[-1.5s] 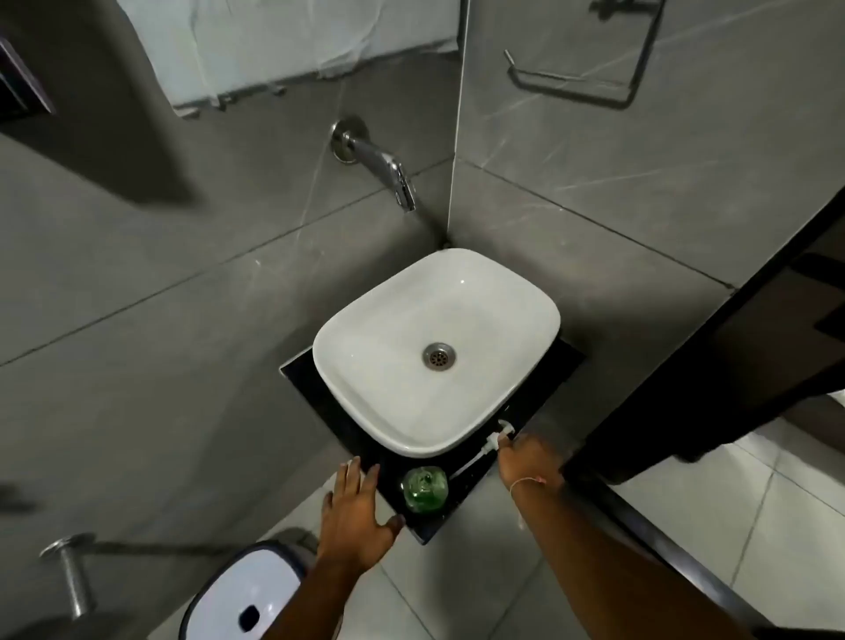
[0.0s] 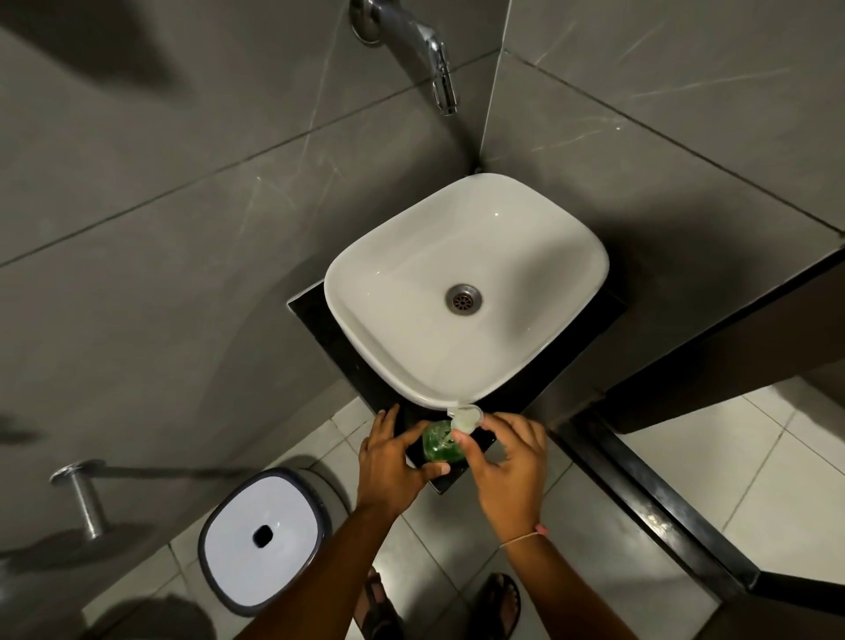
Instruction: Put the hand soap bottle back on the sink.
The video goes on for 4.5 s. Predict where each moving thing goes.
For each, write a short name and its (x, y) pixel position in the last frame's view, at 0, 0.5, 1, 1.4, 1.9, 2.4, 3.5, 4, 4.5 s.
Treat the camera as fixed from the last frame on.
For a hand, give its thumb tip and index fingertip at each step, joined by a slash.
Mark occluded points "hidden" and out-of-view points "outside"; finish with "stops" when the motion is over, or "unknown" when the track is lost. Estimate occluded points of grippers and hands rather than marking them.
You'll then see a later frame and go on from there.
white soap pump with tube: (465, 418) (448, 430) (446, 427) (451, 425) (456, 434) stops
right hand: (456, 432)/(472, 418) (444, 444)/(458, 430) (434, 446)/(458, 439) (429, 446)/(457, 439) (421, 443)/(460, 434) (428, 449)/(451, 416) (419, 442)/(455, 435) (425, 443)/(456, 423) (434, 445)/(451, 417)

